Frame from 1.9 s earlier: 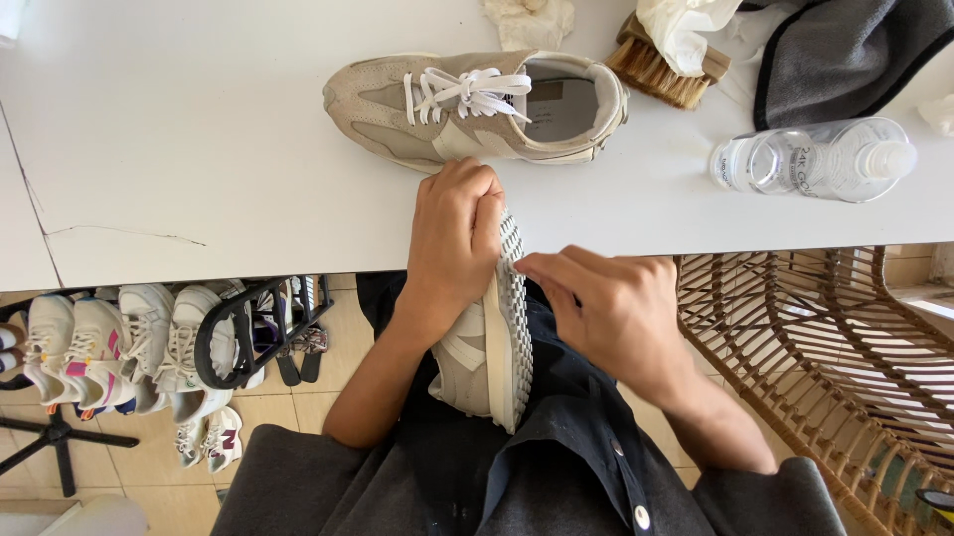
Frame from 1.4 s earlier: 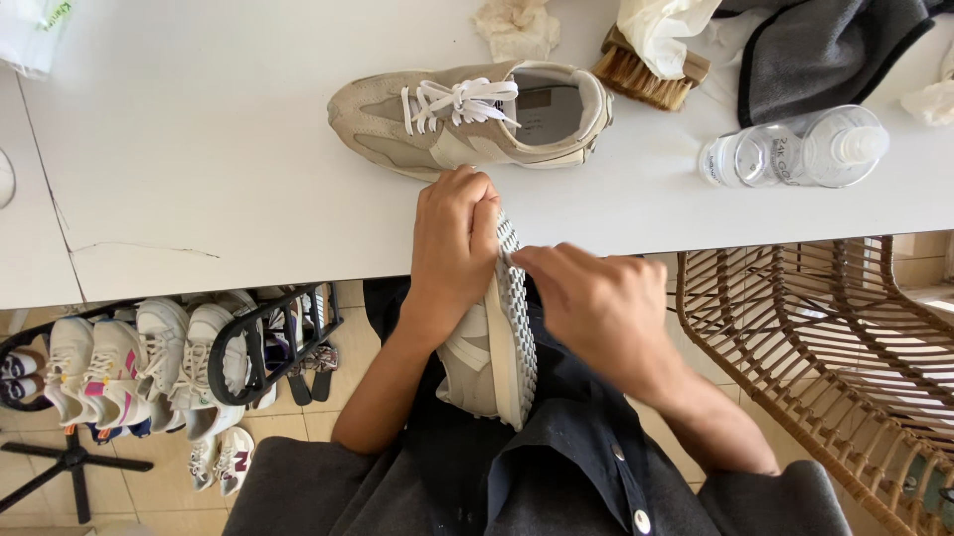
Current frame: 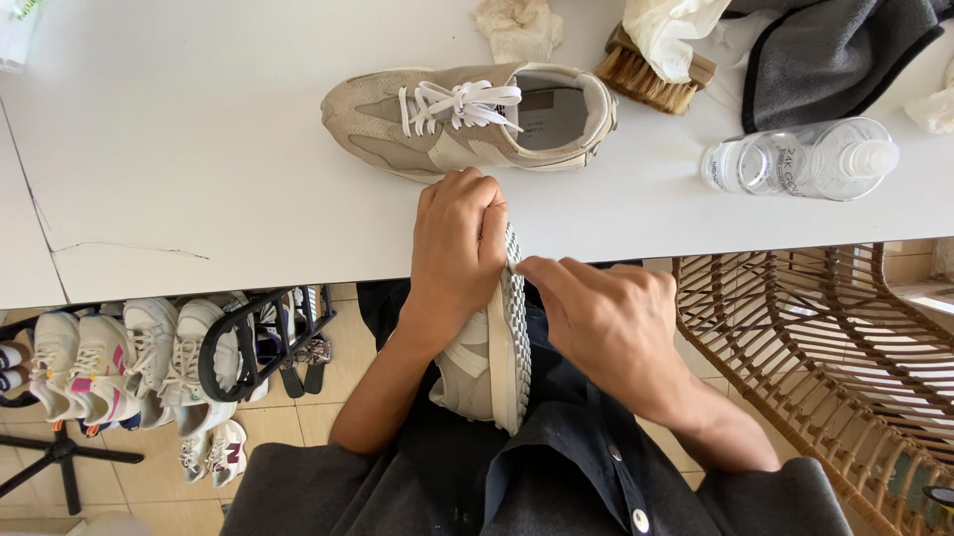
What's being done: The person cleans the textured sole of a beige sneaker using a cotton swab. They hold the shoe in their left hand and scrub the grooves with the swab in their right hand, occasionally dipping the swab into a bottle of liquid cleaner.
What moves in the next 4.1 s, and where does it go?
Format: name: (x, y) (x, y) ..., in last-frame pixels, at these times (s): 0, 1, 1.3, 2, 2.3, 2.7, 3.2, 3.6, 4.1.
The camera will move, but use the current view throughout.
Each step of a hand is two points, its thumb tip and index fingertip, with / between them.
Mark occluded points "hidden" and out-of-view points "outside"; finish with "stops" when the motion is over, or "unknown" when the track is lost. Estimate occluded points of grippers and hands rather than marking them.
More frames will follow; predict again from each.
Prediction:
small white cleaning swab: (516, 268) (517, 278) (524, 286) (521, 274) (525, 285) (522, 292) (525, 282) (515, 278) (513, 283)
right hand: (539, 270)/(534, 276) (533, 271)/(528, 276) (542, 287)/(533, 292) (545, 279)/(526, 284) (547, 287)/(535, 292) (549, 290)/(531, 296) (547, 290)/(530, 290) (537, 281)/(522, 283) (535, 285)/(522, 290)

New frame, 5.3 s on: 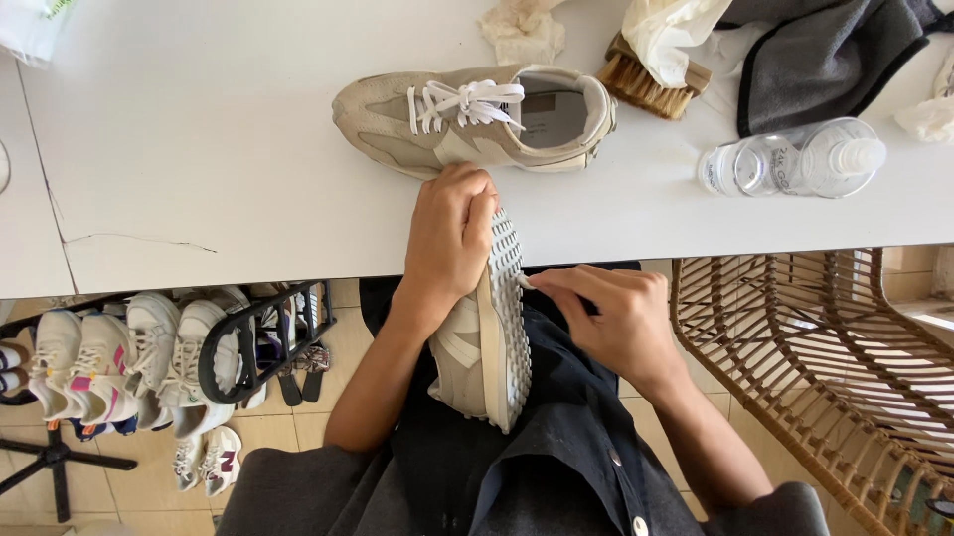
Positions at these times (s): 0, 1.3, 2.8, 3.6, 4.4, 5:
beige sneaker: (484, 326) (482, 325) (479, 319) (486, 308) stops
small white cleaning swab: (528, 281) (512, 309) (510, 299) (533, 290) (521, 294) (536, 276)
left hand: (489, 192)/(489, 223) (483, 191)/(488, 222) (479, 192)/(484, 220) (472, 192)/(477, 218) stops
right hand: (544, 278)/(534, 283) (543, 301)/(518, 311) (522, 286)/(511, 300) (562, 283)/(537, 292) (542, 288)/(521, 294) (558, 270)/(540, 273)

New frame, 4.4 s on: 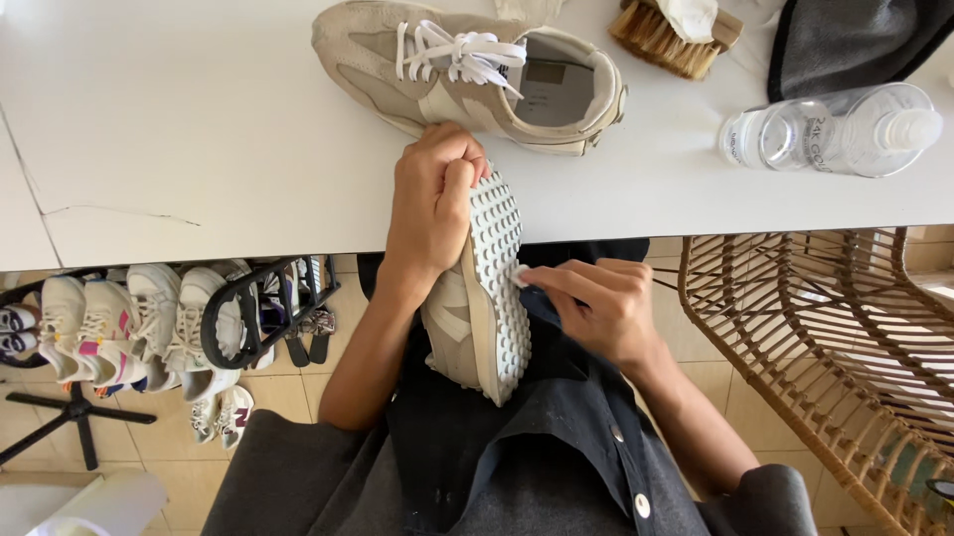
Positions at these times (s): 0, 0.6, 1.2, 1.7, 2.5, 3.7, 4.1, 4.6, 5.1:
beige sneaker: (481, 290) (477, 293) (496, 279) (483, 286) (467, 293) (467, 295) (458, 297) stops
small white cleaning swab: (520, 275) (537, 256) (520, 243) (522, 232) (511, 257) (502, 250) (501, 234) (485, 241) (497, 279)
left hand: (469, 162)/(471, 190) (465, 158)/(472, 187) (452, 164)/(453, 191) (467, 176)/(480, 203) (459, 183)/(463, 218) (459, 179)/(461, 217) (451, 172)/(458, 212) stops
right hand: (543, 269)/(520, 275) (561, 250)/(541, 253) (537, 244)/(521, 247) (533, 232)/(524, 228) (533, 254)/(522, 261) (523, 247)/(506, 251) (519, 233)/(507, 234) (498, 236)/(483, 239) (512, 271)/(496, 277)

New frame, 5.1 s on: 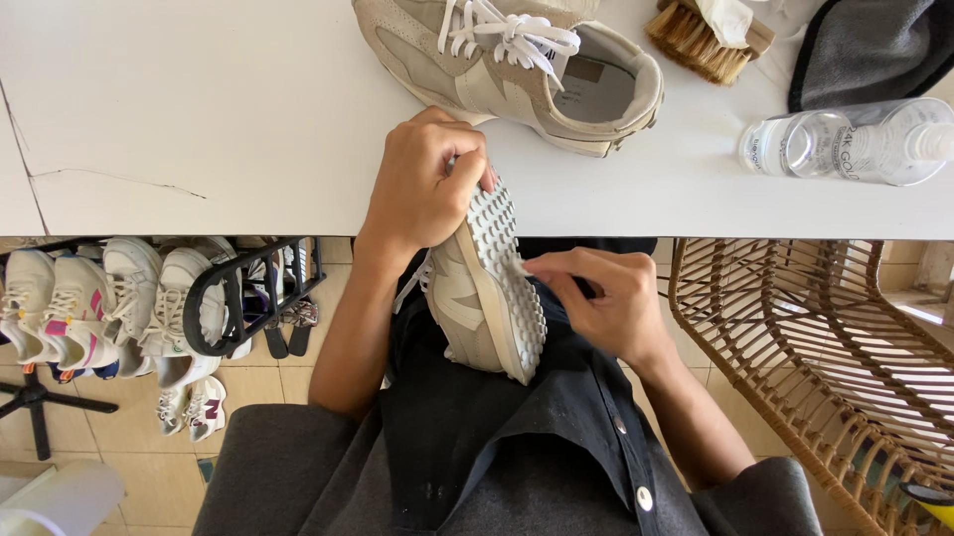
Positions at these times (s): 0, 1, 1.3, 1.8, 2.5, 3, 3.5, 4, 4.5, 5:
small white cleaning swab: (523, 268) (533, 279) (533, 268) (533, 267) (543, 268) (538, 277) (531, 275) (537, 251) (537, 274) (543, 262)
left hand: (481, 156)/(486, 197) (495, 160)/(488, 201) (494, 163)/(479, 200) (494, 166)/(477, 199) (493, 163)/(485, 198) (497, 163)/(490, 199) stops
right hand: (538, 260)/(523, 265) (559, 274)/(539, 282) (554, 267)/(539, 274) (555, 267)/(539, 276) (565, 265)/(549, 275) (555, 270)/(540, 277) (553, 275)/(536, 280) (559, 255)/(548, 264) (562, 272)/(549, 281) (569, 266)/(552, 276)

